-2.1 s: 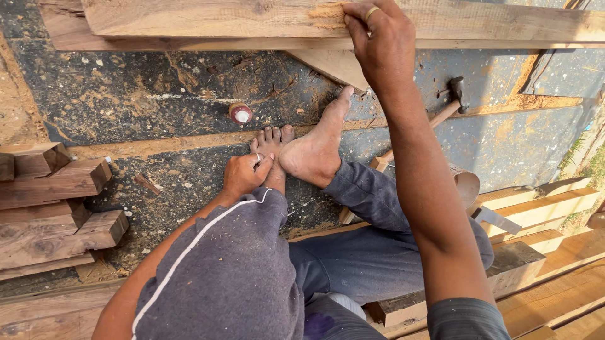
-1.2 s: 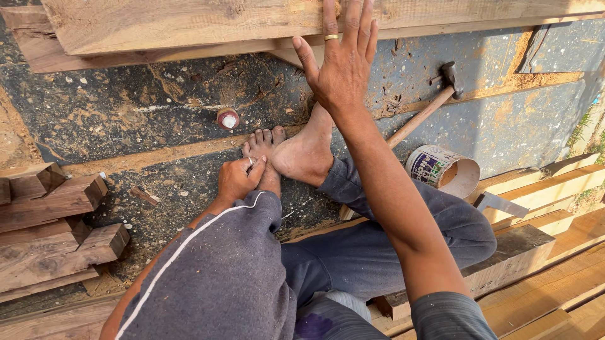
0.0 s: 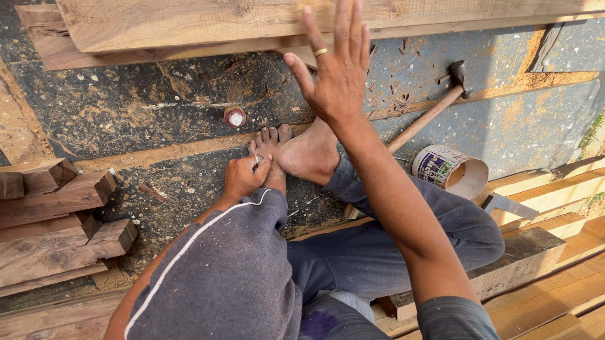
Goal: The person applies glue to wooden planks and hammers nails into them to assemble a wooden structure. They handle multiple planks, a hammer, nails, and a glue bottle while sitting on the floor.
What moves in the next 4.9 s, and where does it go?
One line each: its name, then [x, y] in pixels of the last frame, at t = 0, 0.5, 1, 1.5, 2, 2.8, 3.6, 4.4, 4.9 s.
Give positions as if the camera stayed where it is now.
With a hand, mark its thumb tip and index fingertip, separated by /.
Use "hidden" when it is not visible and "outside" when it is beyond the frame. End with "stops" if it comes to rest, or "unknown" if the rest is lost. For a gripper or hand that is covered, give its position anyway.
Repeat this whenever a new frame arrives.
small glue bottle with white nozzle: [234, 117] [234, 117] [234, 117] [235, 101] [270, 27] [270, 26] [276, 18] [288, 18] [296, 21]
left hand: [270, 159]/[262, 170] [269, 160]/[261, 171] [241, 138]/[218, 115] [258, 109]/[239, 92] [292, 48]/[274, 18] [286, 46]/[277, 15] [292, 38]/[276, 13] [301, 36]/[289, 12] [311, 40]/[296, 14]
right hand: [288, 56]/[307, 10] [311, 46]/[339, 6] [363, 65]/[388, 35] [325, 109]/[325, 113] [333, 103]/[331, 106] stops

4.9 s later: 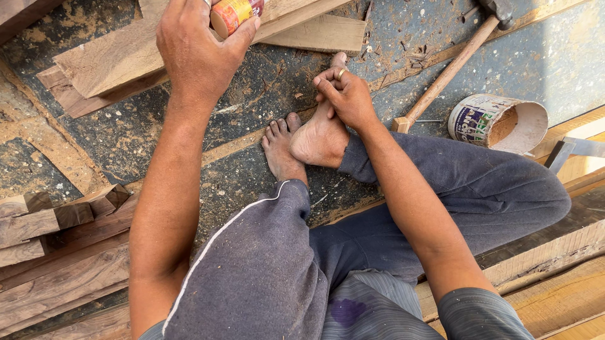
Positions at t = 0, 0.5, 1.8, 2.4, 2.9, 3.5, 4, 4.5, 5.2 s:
small glue bottle with white nozzle: [236, 11] [241, 10] [216, 27] [211, 22] [145, 17] [160, 26] [143, 29] [129, 31] [138, 36]
left hand: [250, 29]/[222, 9] [257, 24]/[227, 0] [230, 42]/[199, 28] [227, 38]/[199, 24] [171, 37]/[134, 15] [181, 49]/[151, 21] [168, 49]/[134, 24] [154, 47]/[118, 17] [162, 45]/[137, 15]
right hand: [317, 81]/[318, 83] [317, 80]/[318, 84] [316, 78]/[317, 81] [317, 78]/[319, 81] [335, 49]/[339, 39] [313, 3]/outside outside outside [253, 12]/outside

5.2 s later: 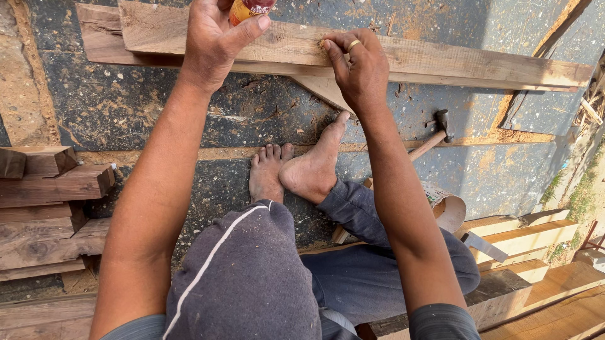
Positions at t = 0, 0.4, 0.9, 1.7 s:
left hand: [265, 27]/outside [265, 27]/outside [265, 26]/[257, 0] [261, 24]/outside
right hand: [327, 44]/[332, 38] [330, 44]/[333, 39] [376, 60]/[385, 46] [349, 58]/[381, 31]

